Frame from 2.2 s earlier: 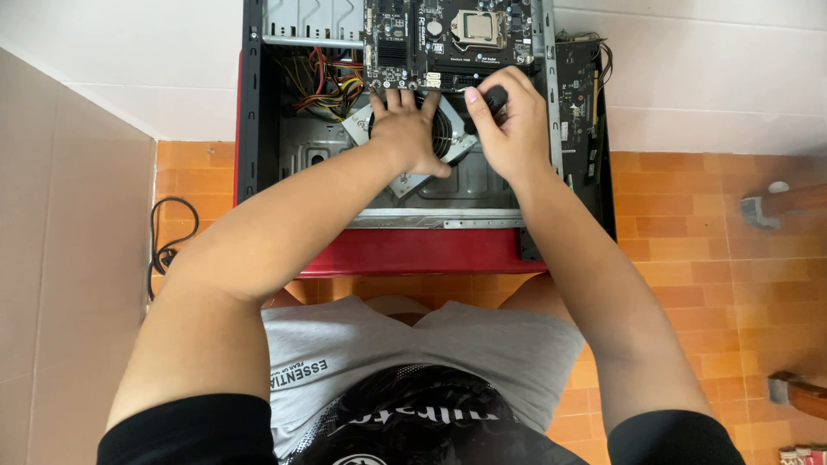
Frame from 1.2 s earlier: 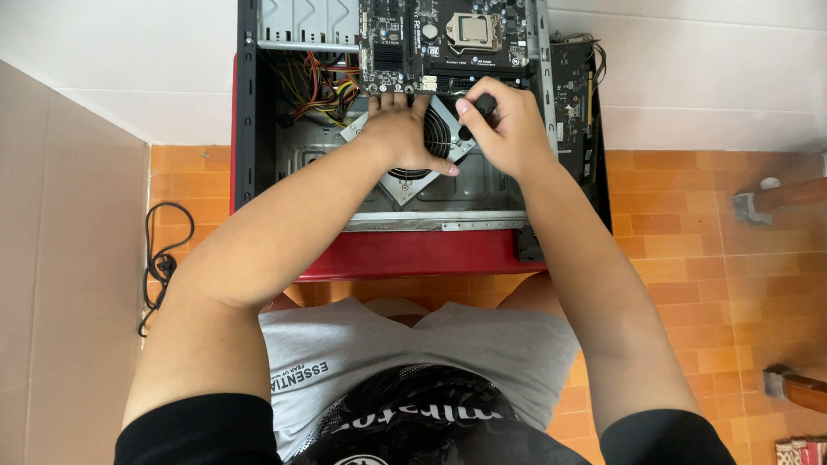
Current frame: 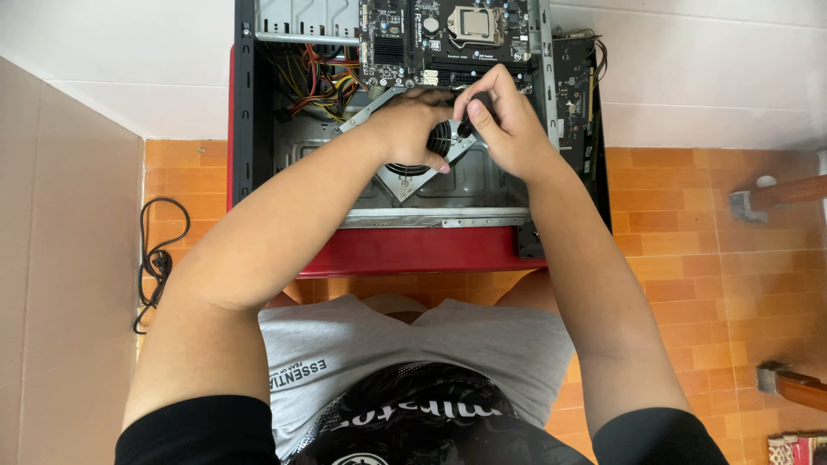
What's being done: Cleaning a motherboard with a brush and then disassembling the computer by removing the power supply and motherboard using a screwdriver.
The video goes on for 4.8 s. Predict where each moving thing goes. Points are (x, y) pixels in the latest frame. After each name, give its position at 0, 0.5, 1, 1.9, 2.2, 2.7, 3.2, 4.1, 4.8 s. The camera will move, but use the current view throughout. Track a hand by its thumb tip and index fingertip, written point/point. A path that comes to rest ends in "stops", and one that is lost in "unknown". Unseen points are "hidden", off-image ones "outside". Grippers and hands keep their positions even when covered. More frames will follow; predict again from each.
left hand: (437, 173)/(456, 115) (436, 173)/(459, 119) (436, 171)/(458, 117) (436, 171)/(458, 119) (438, 171)/(462, 115) (440, 172)/(462, 116) (441, 172)/(464, 118) (449, 146)/(448, 131) (448, 141)/(444, 136)
right hand: (469, 103)/(472, 99) (473, 102)/(465, 114) (481, 95)/(461, 104) (472, 106)/(469, 95) (489, 83)/(459, 80) (486, 85)/(461, 96) (498, 81)/(473, 97) (473, 100)/(458, 89) (475, 95)/(463, 72)

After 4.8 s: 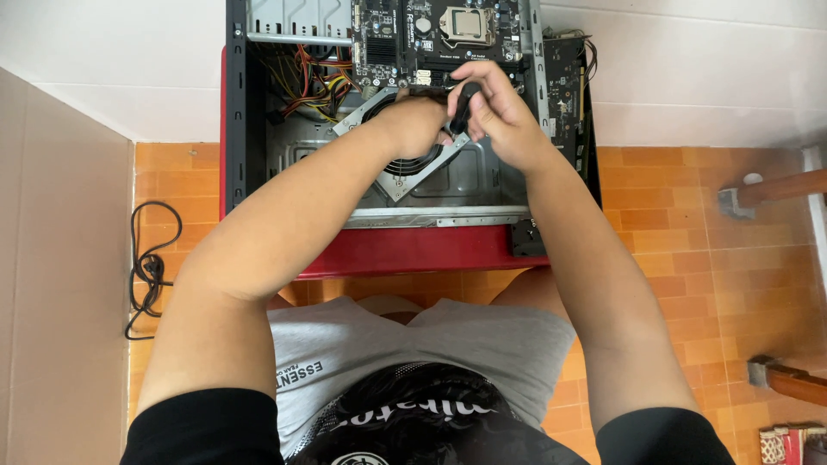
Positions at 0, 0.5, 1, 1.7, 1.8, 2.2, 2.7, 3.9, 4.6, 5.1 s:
black-handled screwdriver: (463, 108) (462, 105) (494, 92) (518, 103) (516, 105) (523, 104) (618, 176) (599, 216) (580, 128) (553, 131)
black motherboard: (437, 37) (437, 37) (437, 37) (437, 37) (437, 37) (437, 37) (447, 34) (457, 19) (472, 37) (470, 42)
small metal screw: hidden hidden hidden (471, 87) (474, 87) (481, 83) (587, 137) hidden hidden hidden
left hand: (442, 142)/(438, 137) (444, 142)/(444, 126) (452, 136)/(453, 129) (466, 80)/(470, 90) (468, 81)/(470, 93) (474, 85)/(478, 89) (458, 103)/(472, 42) (436, 51)/(458, 16) (429, 25)/(434, 1) (411, 14)/(424, 12)
right hand: (469, 96)/(457, 73) (461, 112)/(458, 77) (503, 71)/(499, 55) (469, 106)/(487, 81) (469, 102)/(481, 85) (480, 93)/(488, 88) (587, 138)/(597, 140) (577, 197)/(584, 209) (554, 109)/(579, 71) (529, 83)/(534, 55)

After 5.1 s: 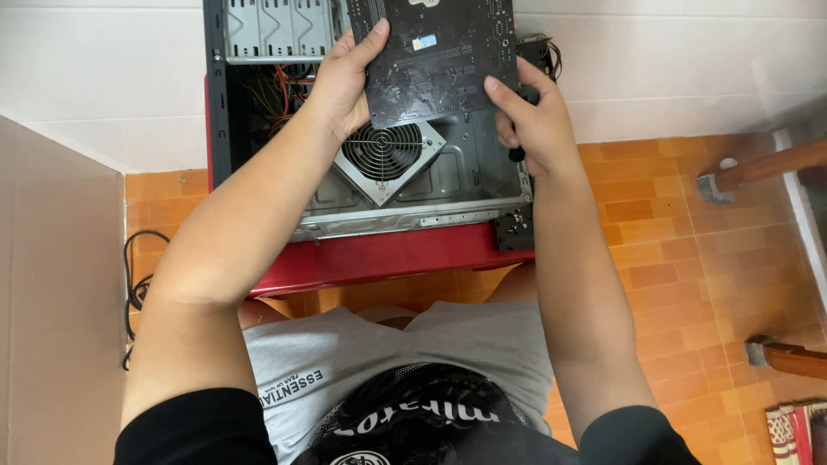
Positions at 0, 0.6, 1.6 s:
black-handled screwdriver: (522, 129) (492, 163) (600, 161)
black motherboard: (437, 52) (455, 57) (587, 58)
left hand: (379, 29)/(391, 27) (394, 39)/(407, 39) (469, 157)/(478, 135)
right hand: (494, 85)/(498, 60) (503, 98)/(505, 88) (629, 113)/(627, 124)

